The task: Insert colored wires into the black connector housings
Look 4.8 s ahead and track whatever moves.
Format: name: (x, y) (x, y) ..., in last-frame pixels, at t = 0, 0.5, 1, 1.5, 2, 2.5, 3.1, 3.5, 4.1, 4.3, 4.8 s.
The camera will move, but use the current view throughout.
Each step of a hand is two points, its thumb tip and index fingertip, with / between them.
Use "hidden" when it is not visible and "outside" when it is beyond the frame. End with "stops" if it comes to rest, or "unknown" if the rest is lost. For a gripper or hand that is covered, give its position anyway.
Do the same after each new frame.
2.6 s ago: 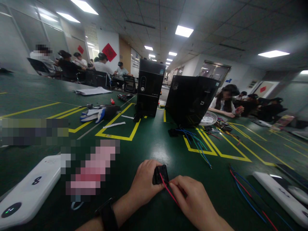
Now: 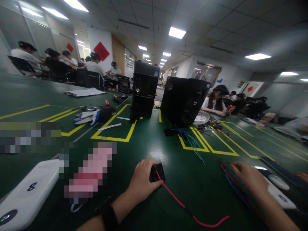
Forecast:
red wire with black sleeve: (188, 211) (186, 210) (178, 202) (170, 193) (171, 193) (173, 195) (177, 198) (165, 181) (163, 174) (159, 176) (170, 179)
red wire with black sleeve: (231, 180) (229, 159) (228, 146) hidden hidden hidden (188, 143) stops
right hand: (233, 164)/(231, 166) (225, 165)/(222, 164) (214, 120)/(214, 120) (171, 132)/(171, 130) (171, 134)/(171, 131) (168, 133)/(169, 131) (165, 170)/(162, 165) (165, 183)/(159, 177) (168, 179)/(161, 176) (164, 182)/(156, 178) (169, 178)/(162, 176)

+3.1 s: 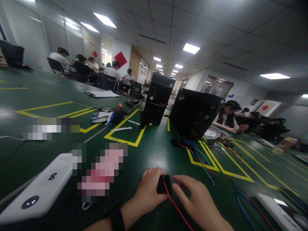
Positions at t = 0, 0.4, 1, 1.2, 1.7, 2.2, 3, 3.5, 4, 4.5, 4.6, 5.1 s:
red wire with black sleeve: (184, 219) (173, 196) (171, 188) (168, 189) (179, 195) (170, 192) (171, 191) (168, 191) (170, 189) (168, 191) stops
right hand: (174, 184)/(171, 178) (173, 198)/(167, 191) (177, 195)/(169, 190) (173, 198)/(164, 192) (178, 195)/(170, 190) (178, 201)/(168, 194) (178, 200)/(170, 195) (175, 201)/(167, 193) (178, 198)/(170, 191) (176, 204)/(167, 199) (176, 203)/(168, 197) (174, 202)/(166, 195)

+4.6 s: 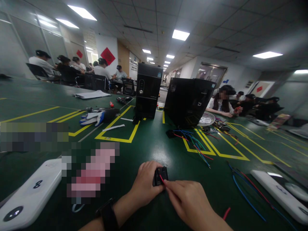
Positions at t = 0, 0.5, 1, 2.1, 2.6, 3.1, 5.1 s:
black connector housing: (161, 176) (161, 177) (160, 177) (160, 176) (155, 168) (156, 167) (166, 133)
black connector housing: (170, 133) (170, 133) (170, 133) (170, 133) (170, 133) (170, 133) (172, 159)
red wire with black sleeve: (163, 181) (162, 180) (165, 180) (234, 163) (195, 145) (177, 133) hidden
left hand: (163, 183)/(163, 172) (163, 184)/(163, 173) (164, 184)/(164, 173) (163, 184)/(162, 170) (155, 171)/(153, 155) (154, 171)/(153, 152) (174, 141)/(174, 136)
right hand: (171, 190)/(163, 186) (169, 189)/(161, 184) (172, 185)/(164, 181) (232, 131)/(234, 121) (177, 124)/(179, 125) (172, 129)/(173, 128) (178, 158)/(174, 153)

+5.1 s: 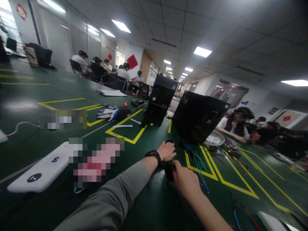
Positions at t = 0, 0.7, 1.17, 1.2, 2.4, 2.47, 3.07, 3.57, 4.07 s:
black connector housing: (170, 171) (167, 173) (155, 189) (155, 189) (153, 188) (154, 188) (154, 183) (153, 186) (152, 186)
red wire with black sleeve: hidden hidden outside outside (182, 230) outside (161, 204) (159, 200) (160, 218)
red wire with black sleeve: hidden hidden hidden hidden outside outside (154, 202) (153, 198) (152, 215)
blue wire: hidden hidden (196, 206) (196, 210) (164, 188) (164, 189) (163, 184) (161, 184) (158, 188)
left hand: (176, 152)/(176, 147) (161, 186)/(165, 166) (158, 201)/(159, 183) (157, 201)/(158, 184) (154, 199)/(156, 180) (154, 198)/(157, 175) (149, 200)/(157, 180) (155, 197)/(156, 182) (154, 194)/(156, 183)
right hand: (175, 171)/(173, 164) (172, 168)/(170, 169) (160, 188)/(156, 186) (160, 189)/(155, 187) (167, 192)/(163, 195) (167, 192)/(164, 196) (164, 190)/(162, 192) (164, 193)/(159, 189) (160, 195)/(155, 199)

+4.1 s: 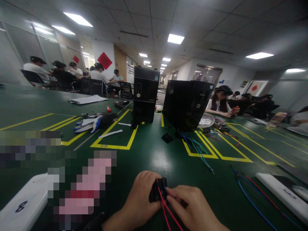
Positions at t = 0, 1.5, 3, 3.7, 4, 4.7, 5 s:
red wire with black sleeve: (176, 222) outside outside outside outside (180, 221) (177, 216)
red wire with black sleeve: (167, 223) outside outside outside outside (170, 221) (168, 217)
blue wire: (166, 190) (181, 195) (168, 190) (171, 195) (199, 173) (202, 159) hidden
right hand: (171, 197)/(166, 202) (177, 193)/(168, 192) (174, 196)/(165, 193) (175, 197)/(175, 209) (196, 180)/(192, 174) (178, 135)/(176, 135) (175, 137)/(175, 136)

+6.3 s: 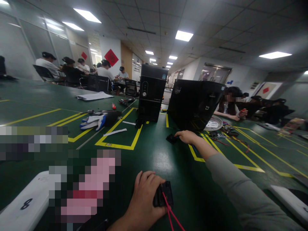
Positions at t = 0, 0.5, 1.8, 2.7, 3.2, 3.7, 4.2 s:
black connector housing: (172, 139) (171, 139) (182, 143) stops
red wire with black sleeve: (179, 223) (177, 220) outside (182, 203) (174, 213) (178, 210) (185, 204)
red wire with black sleeve: (171, 223) (171, 221) outside outside outside stops
right hand: (177, 138)/(177, 136) (178, 140)/(177, 137) (177, 204)/(173, 210) (183, 204)/(183, 213) (178, 218)/(177, 224) (182, 215)/(176, 221) (190, 208)/(182, 210)

